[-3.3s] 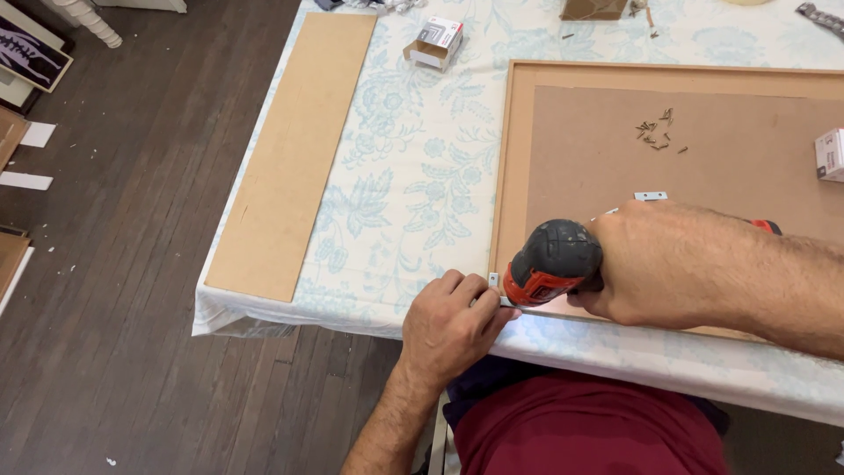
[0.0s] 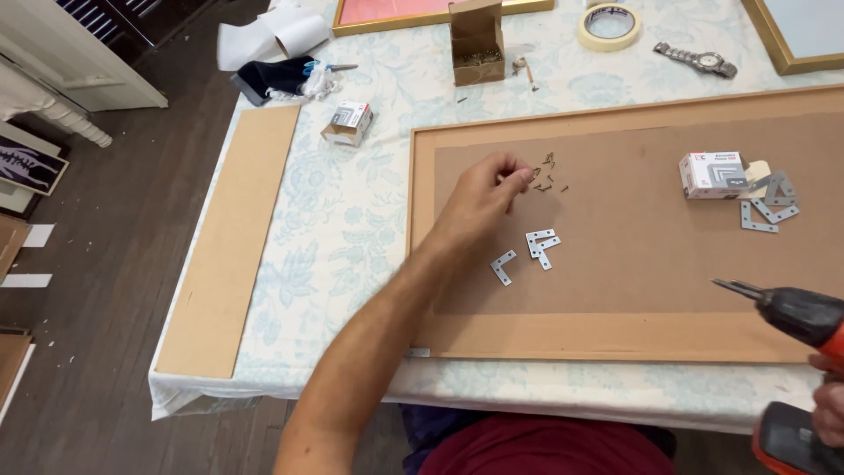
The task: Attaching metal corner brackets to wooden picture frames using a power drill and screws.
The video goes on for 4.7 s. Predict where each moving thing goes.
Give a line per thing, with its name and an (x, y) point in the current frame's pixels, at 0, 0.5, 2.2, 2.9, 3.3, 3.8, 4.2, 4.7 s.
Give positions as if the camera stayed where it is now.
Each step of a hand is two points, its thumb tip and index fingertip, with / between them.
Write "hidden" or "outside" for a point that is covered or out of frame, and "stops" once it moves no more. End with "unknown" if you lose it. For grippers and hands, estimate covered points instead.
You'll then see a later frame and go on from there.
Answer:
red and black cordless drill: (818, 340) (717, 324) (557, 315) (439, 306) (438, 304) (430, 299) stops
small brass screw: (534, 173) (526, 246) (449, 312) (414, 327) stops
left hand: (526, 174)/(526, 183) (511, 239)/(512, 257) (423, 318)/(431, 312) (379, 335)/(398, 329) (383, 335)/(400, 329) (386, 336)/(396, 333) (396, 345)/(392, 340) (410, 356)/(400, 339)
right hand: outside/(806, 355) (657, 334)/(685, 351) (520, 336)/(523, 301) (441, 339)/(458, 307) (443, 337)/(441, 303) (440, 334)/(475, 312) (435, 332)/(459, 310) (443, 329)/(469, 309)

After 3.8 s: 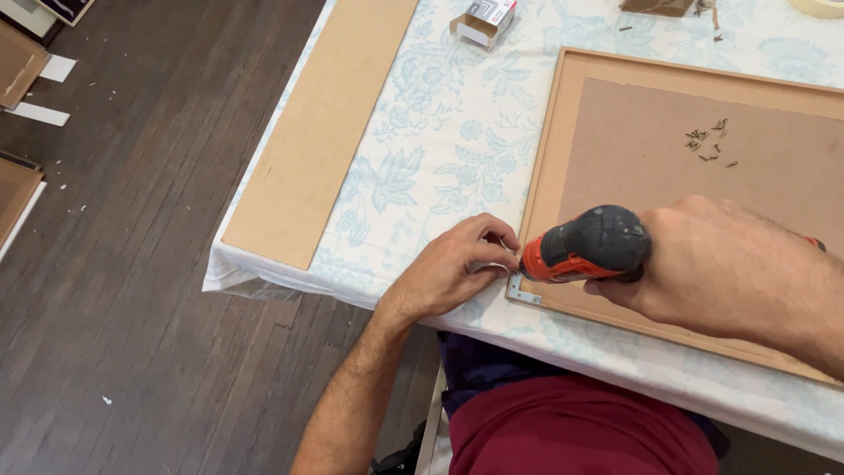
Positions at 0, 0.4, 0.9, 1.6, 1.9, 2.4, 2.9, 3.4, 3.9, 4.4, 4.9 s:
red and black cordless drill: (587, 245) (588, 240) (594, 242) (594, 242) (595, 242) (594, 244) (589, 246) (587, 251) outside outside outside
left hand: (500, 272)/(519, 272) (513, 284)/(504, 278) (522, 300)/(511, 278) (522, 300)/(512, 276) (522, 301)/(517, 273) (526, 303)/(515, 271) (524, 303)/(516, 274) (527, 303)/(517, 277) (523, 280)/(520, 254) (679, 132)/(674, 130) (685, 141)/(688, 137)
right hand: (595, 287)/(639, 273) (594, 283)/(621, 266) (603, 282)/(632, 267) (603, 281)/(630, 267) (602, 280)/(635, 273) (604, 283)/(622, 264) (599, 284)/(629, 273) (601, 284)/(622, 272) (811, 229)/(820, 194) outside outside

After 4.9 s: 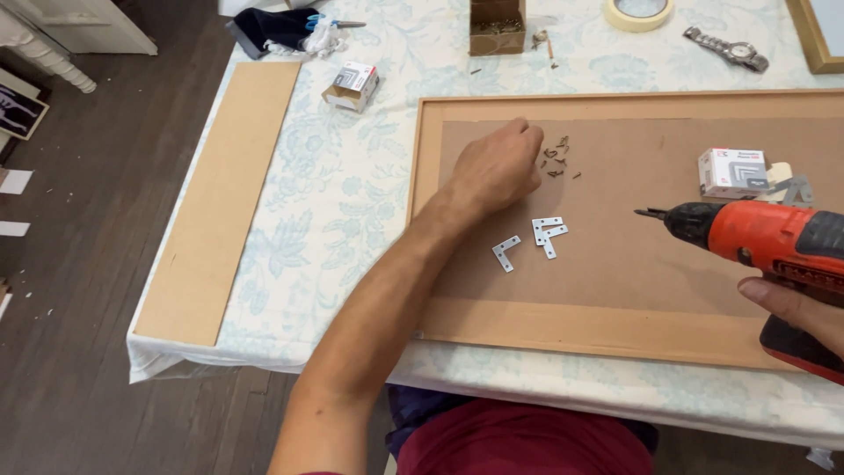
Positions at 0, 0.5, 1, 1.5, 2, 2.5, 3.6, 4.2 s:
red and black cordless drill: (781, 244) (619, 280) (577, 290) (474, 315) (450, 310) (427, 308) (412, 302) (418, 302)
small brass screw: hidden (456, 271) (416, 288) (381, 330) (381, 332) (384, 332) hidden hidden
left hand: (518, 166)/(520, 163) (450, 269)/(430, 252) (414, 291)/(404, 281) (367, 334)/(374, 327) (368, 338)/(371, 329) (378, 343)/(374, 325) (388, 342)/(381, 334) (391, 343)/(385, 336)
right hand: (743, 285)/(750, 252) (581, 318)/(582, 280) (537, 325)/(537, 293) (462, 352)/(467, 320) (447, 350)/(465, 317) (423, 344)/(429, 315) (424, 334)/(462, 318) (429, 333)/(459, 316)

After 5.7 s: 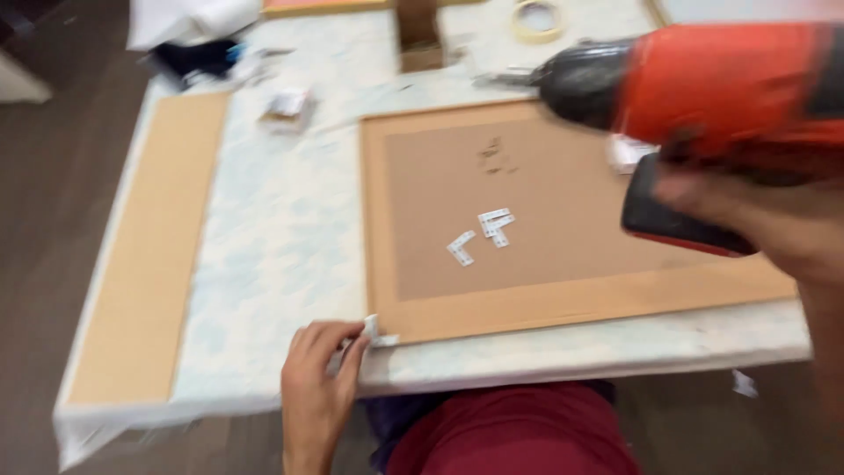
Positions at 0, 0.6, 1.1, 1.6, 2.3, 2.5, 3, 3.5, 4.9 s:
red and black cordless drill: (719, 106) outside outside hidden hidden hidden hidden hidden hidden
brown cardboard box of screws: (419, 40) (419, 40) (419, 40) (419, 40) (419, 40) (419, 40) (419, 40) (419, 40) (383, 35)
small wood splinter: hidden (472, 65) (472, 65) (472, 65) (472, 65) (472, 65) (458, 56) (458, 36) (458, 36)
left hand: (372, 339)/(369, 330) (585, 326)/(603, 309) (591, 329)/(606, 319) (545, 375)/(560, 374) (252, 308)/(247, 297) (242, 309)/(237, 300) (263, 330)/(253, 323) (270, 353)/(257, 343) (261, 314)/(256, 309)
right hand: (654, 188)/(671, 132) outside outside (784, 197)/(783, 157) (490, 89)/(498, 72) (473, 72)/(480, 73) (467, 43)/(458, 46) (411, 80)/(408, 85) (390, 60)/(393, 32)

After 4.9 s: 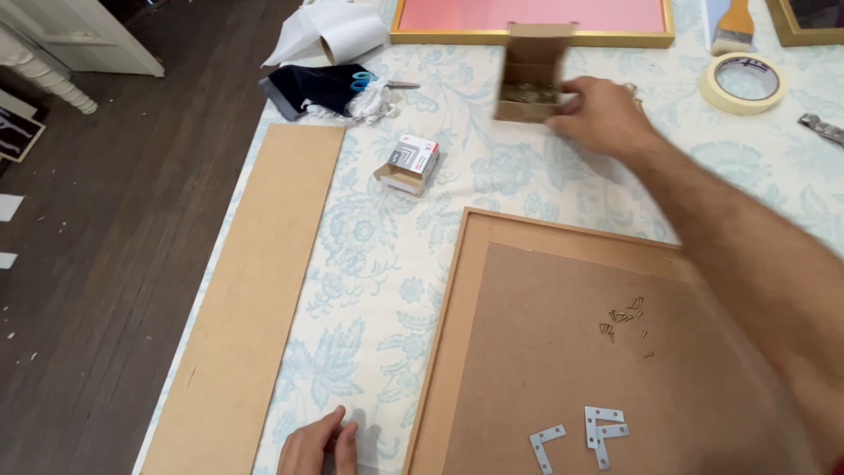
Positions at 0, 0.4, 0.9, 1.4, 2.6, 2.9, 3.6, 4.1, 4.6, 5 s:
wooden picture frame with brown backing: (659, 369) (659, 369) (659, 369) (659, 369) (718, 395) (727, 379) (735, 356) (688, 328) (663, 337) (663, 337)
brown cardboard box of screws: (531, 82) (462, 81) stops
L-shaped metal corner bracket: (595, 416) (595, 416) (595, 416) (595, 416) (595, 416) (595, 416) (595, 416) (595, 416) (595, 416) (688, 214)
left hand: (348, 423)/(342, 411) (354, 425)/(347, 415) (357, 425)/(346, 414) (350, 430)/(340, 418) outside (529, 447)/(531, 446) (552, 314)/(539, 281) (537, 249)/(539, 233) (594, 196)/(614, 182) (623, 191)/(647, 170)
right hand: (547, 127)/(554, 89) (587, 111)/(578, 91) (620, 103)/(623, 98) (614, 97)/(615, 85) outside outside outside outside outside outside

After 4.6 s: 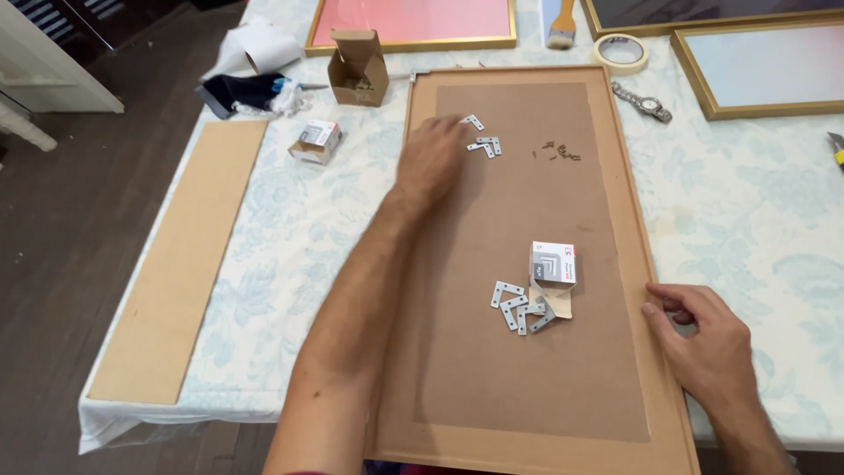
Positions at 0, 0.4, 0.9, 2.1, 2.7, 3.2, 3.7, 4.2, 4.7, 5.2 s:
wooden picture frame with brown backing: (527, 244) (527, 244) (527, 244) (527, 244) (527, 244) (527, 244) (527, 244) (527, 244) (525, 247) (525, 276)
L-shaped metal corner bracket: (494, 141) (493, 141) (364, 324) (335, 461) (324, 460) (320, 460) (316, 461) outside stops
left hand: (450, 146)/(464, 135) (472, 142)/(490, 126) (365, 331)/(378, 311) (361, 468)/(346, 421) (355, 465)/(348, 420) (355, 460)/(350, 431) (357, 459)/(353, 431) (357, 463)/(335, 418) (388, 462)/(361, 388) outside/(364, 432)

